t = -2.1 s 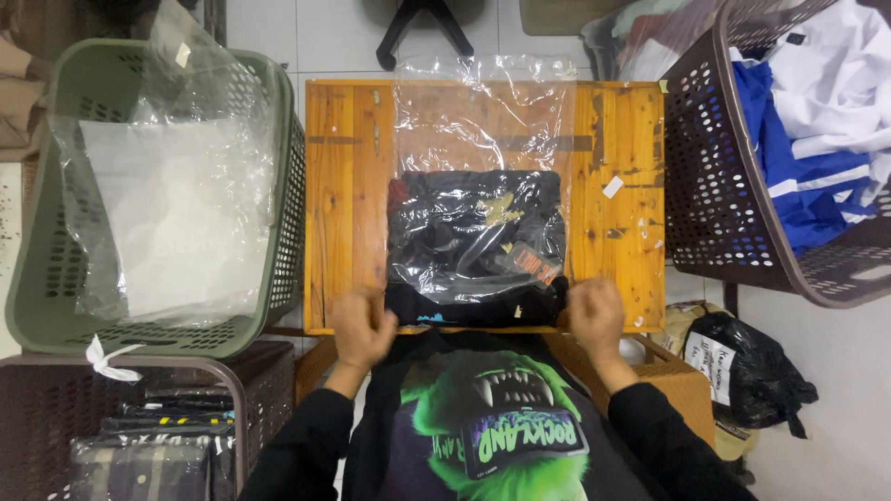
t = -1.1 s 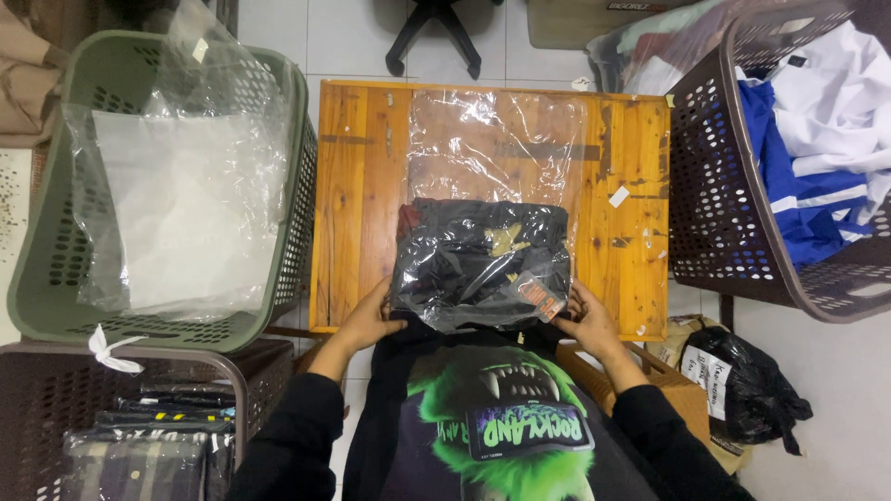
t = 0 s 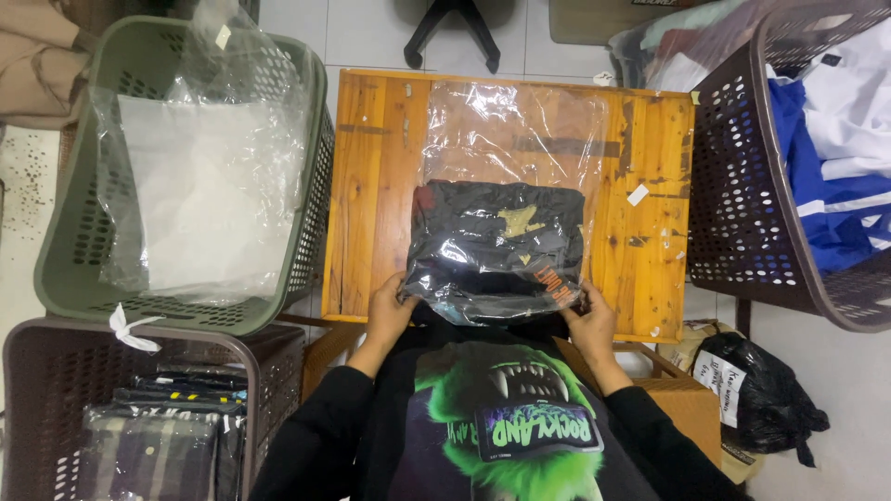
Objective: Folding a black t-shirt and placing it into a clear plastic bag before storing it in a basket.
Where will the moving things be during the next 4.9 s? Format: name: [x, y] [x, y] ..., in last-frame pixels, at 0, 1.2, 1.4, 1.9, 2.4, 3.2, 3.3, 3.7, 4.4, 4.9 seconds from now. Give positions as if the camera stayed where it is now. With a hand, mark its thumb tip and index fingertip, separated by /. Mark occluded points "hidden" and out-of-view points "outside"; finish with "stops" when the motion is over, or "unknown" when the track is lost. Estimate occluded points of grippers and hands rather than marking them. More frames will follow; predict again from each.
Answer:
folded black t-shirt: [497, 253] [500, 256] [495, 250] [505, 241] [513, 242] [504, 251] stops
left hand: [421, 298]/[417, 274] [407, 305]/[407, 282] [436, 286]/[447, 263] [511, 295]/[520, 287] [516, 331]/[526, 301] [529, 241]/[542, 218] [528, 241]/[542, 218] [529, 244]/[541, 219] [528, 245]/[542, 221] [531, 252]/[547, 220]
right hand: [559, 307]/[575, 283] [573, 317]/[584, 314] [565, 293]/[570, 288] [578, 298]/[588, 308] [559, 312]/[558, 290] [581, 312]/[568, 316] [575, 312]/[569, 320] [571, 330]/[567, 332] [576, 328]/[571, 330] [589, 326]/[576, 333]

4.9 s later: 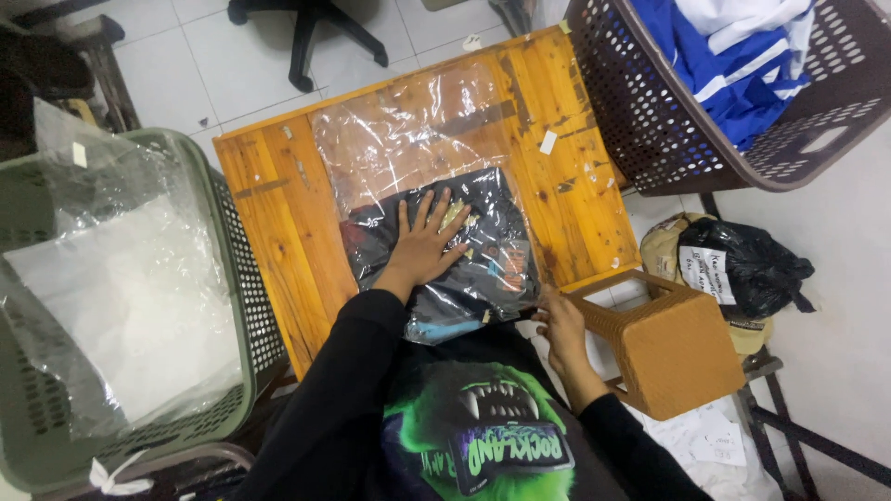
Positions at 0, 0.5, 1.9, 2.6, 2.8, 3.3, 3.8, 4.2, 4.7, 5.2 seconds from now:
folded black t-shirt: [443, 255] [442, 263] [446, 222] [443, 215] [438, 216] [430, 235] [436, 238] [432, 220] [411, 171] [428, 202]
clear plastic bag: [426, 202] [435, 216] [445, 193] [441, 196] [437, 201] [426, 213] [433, 221] [430, 207] [426, 202] [441, 224]
left hand: [467, 245]/[469, 208] [407, 363]/[374, 305] [373, 307]/[368, 307] [377, 305]/[371, 305] [375, 314]/[360, 294] [409, 295]/[392, 255] [381, 287]/[353, 276] [361, 268]/[355, 268] [347, 293]/[321, 271] [372, 294]/[334, 265]
right hand: [550, 288]/[542, 298] [540, 305]/[547, 280] [524, 272]/[528, 262] [523, 266]/[530, 264] [521, 266]/[524, 265] [469, 258]/[479, 212] [499, 249]/[518, 220] [515, 213]/[512, 215] [535, 227]/[536, 235] [507, 245]/[538, 216]

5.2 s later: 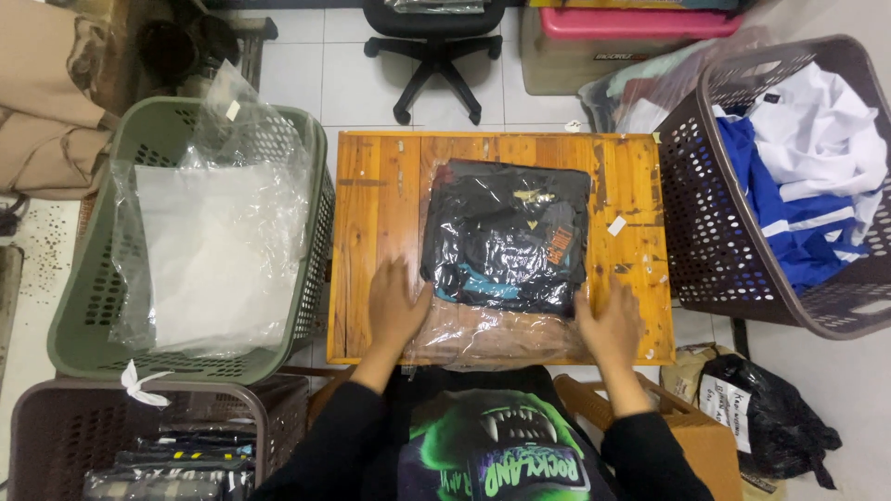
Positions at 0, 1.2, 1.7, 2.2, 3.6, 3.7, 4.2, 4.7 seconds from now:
folded black t-shirt: [507, 237] [507, 237] [507, 237] [507, 237] [502, 246] [500, 241] [502, 253] [524, 282]
clear plastic bag: [504, 262] [504, 262] [504, 262] [504, 262] [503, 271] [502, 268] [504, 279] [523, 293]
left hand: [436, 295]/[412, 260] [486, 226]/[477, 188] [477, 270]/[470, 234] [473, 290]/[468, 255] [464, 301]/[454, 269] [462, 303]/[446, 268] [445, 324]/[432, 320] [415, 303]/[403, 270]
right hand: [568, 295]/[601, 280] [504, 217]/[520, 179] [524, 268]/[538, 234] [526, 284]/[541, 249] [539, 289]/[546, 256] [542, 288]/[549, 254] [579, 312]/[590, 304] [650, 300]/[645, 259]

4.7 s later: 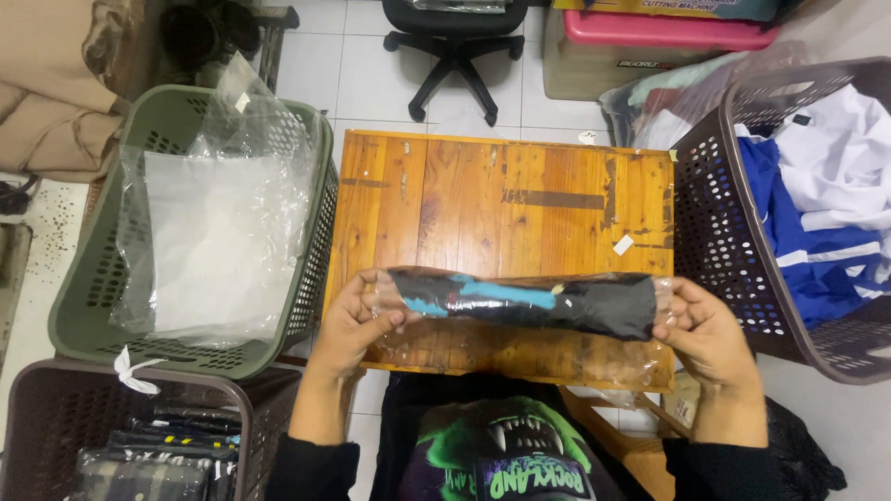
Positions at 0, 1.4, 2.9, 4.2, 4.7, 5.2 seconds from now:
folded black t-shirt: [518, 302] [505, 276] [501, 299] stops
clear plastic bag: [518, 312] [506, 250] [503, 259] [499, 265] stops
left hand: [404, 315]/[395, 280] [433, 248]/[422, 245] [412, 145]/[415, 147] [453, 178]/[454, 161] [448, 177]/[453, 174] [455, 181]/[454, 169]
right hand: [648, 332]/[647, 288] [568, 243]/[586, 233] [600, 137]/[599, 134] [494, 173]/[476, 144] [495, 177]/[477, 144] [493, 174]/[484, 122]

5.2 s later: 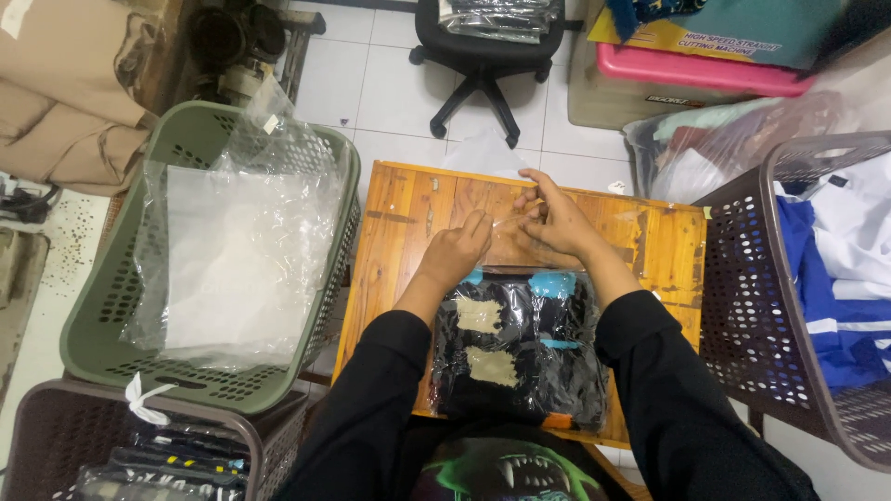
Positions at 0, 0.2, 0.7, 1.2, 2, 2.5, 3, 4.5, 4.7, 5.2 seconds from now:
folded black t-shirt: [519, 347] [519, 347] [519, 347] [515, 325] [553, 322] [557, 313] [574, 296] stops
clear plastic bag: [519, 316] [520, 317] [522, 317] [511, 299] [519, 319] [521, 313] [529, 302] [538, 292] stops
left hand: [488, 232]/[488, 220] [483, 228]/[480, 221] [478, 225]/[476, 228] [431, 211]/[429, 215] [385, 325]/[382, 325] [408, 344]/[408, 336] [436, 355]/[428, 349] [430, 339]/[426, 340] [427, 338]/[422, 342] [416, 348]/[419, 349]
right hand: [527, 226]/[522, 174] [524, 227]/[520, 167] [513, 217]/[517, 201] [482, 341]/[495, 299] [443, 406]/[429, 354] [514, 400]/[491, 370] [456, 368]/[438, 345] stops

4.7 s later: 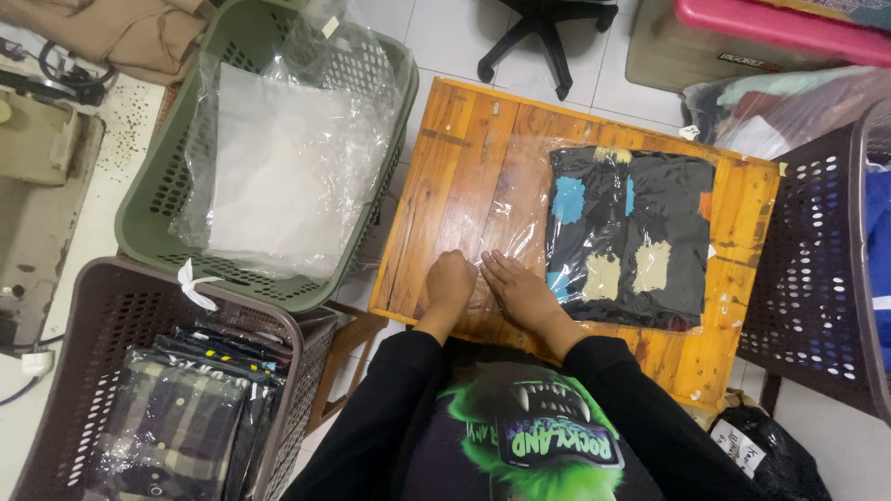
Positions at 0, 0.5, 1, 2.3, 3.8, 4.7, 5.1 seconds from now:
folded black t-shirt: [629, 237] [629, 237] [629, 237] [627, 236] [603, 238] stops
clear plastic bag: [590, 232] [590, 235] [590, 236] [593, 234] [599, 249] [599, 238] [603, 239]
left hand: [467, 266]/[461, 271] [457, 273]/[459, 276] [463, 265]/[460, 269] [476, 319]/[470, 313] [471, 269]/[480, 232] [519, 213]/[503, 231] [512, 211]/[500, 215]
right hand: [495, 293]/[481, 267] [496, 291]/[481, 267] [497, 293]/[481, 268] [557, 324]/[585, 269] [638, 378]/[631, 365] [668, 312]/[664, 312] [681, 302]/[673, 307]

